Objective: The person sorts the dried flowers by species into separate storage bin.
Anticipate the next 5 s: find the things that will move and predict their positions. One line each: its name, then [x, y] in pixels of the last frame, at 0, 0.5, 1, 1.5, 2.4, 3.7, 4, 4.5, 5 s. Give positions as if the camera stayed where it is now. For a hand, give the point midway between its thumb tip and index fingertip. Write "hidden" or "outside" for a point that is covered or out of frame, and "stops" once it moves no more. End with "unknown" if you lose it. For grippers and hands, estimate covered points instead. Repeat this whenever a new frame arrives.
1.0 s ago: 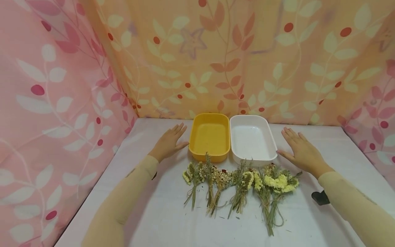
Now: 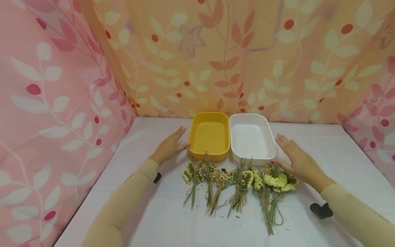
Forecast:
right hand: [275, 150] [268, 155] [260, 160] [246, 172] [216, 186] [192, 192] [190, 189] stops

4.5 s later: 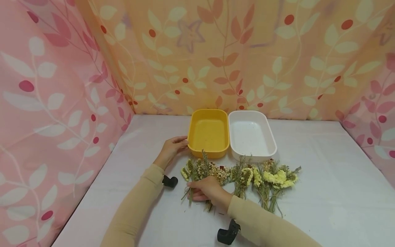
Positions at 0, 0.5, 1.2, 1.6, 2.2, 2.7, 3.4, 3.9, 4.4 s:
yellow dried flower bunch with green sprigs: [193, 178] [192, 177] [194, 180] [196, 180] [200, 181] [204, 181] [221, 180] stops
right hand: [187, 187] [187, 187] [189, 190] [191, 192] [196, 193] [202, 191] [219, 193] [224, 195] [222, 196]

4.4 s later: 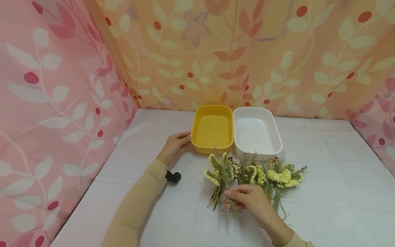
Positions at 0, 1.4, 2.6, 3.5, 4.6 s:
yellow dried flower bunch with green sprigs: [225, 179] [229, 177] [224, 179] [223, 178] [229, 165]
right hand: [225, 194] [229, 191] [222, 191] [221, 189] [229, 175]

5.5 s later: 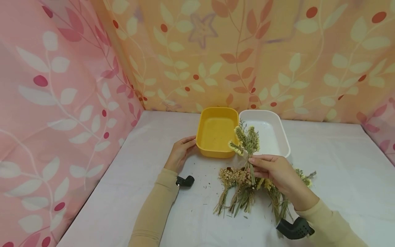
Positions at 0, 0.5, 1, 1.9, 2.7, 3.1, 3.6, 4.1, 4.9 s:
yellow dried flower bunch with green sprigs: [248, 148] [254, 135] [256, 130] [258, 124] [255, 127] [253, 130] [252, 134] stops
right hand: [250, 161] [254, 148] [257, 139] [258, 132] [256, 135] [253, 137] [252, 141] stops

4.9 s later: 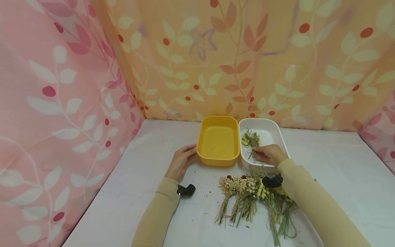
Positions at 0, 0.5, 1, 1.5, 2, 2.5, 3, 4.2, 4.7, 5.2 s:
right hand: [253, 149] [259, 147] [259, 143] [257, 147] [258, 157] [257, 171] [252, 186] [243, 204] [241, 206] [239, 204]

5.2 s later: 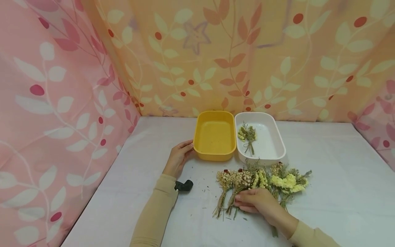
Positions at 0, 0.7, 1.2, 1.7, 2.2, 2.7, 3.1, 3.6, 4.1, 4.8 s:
cream dried flower bunch with red bud: [241, 182] [241, 182] [242, 182] [242, 180] [244, 177] [242, 171] [241, 169] [242, 163] [241, 153] [235, 139]
right hand: [237, 198] [232, 195] [235, 195] [235, 195] [236, 191] [236, 186] [236, 184] [236, 178] [235, 166] [230, 152]

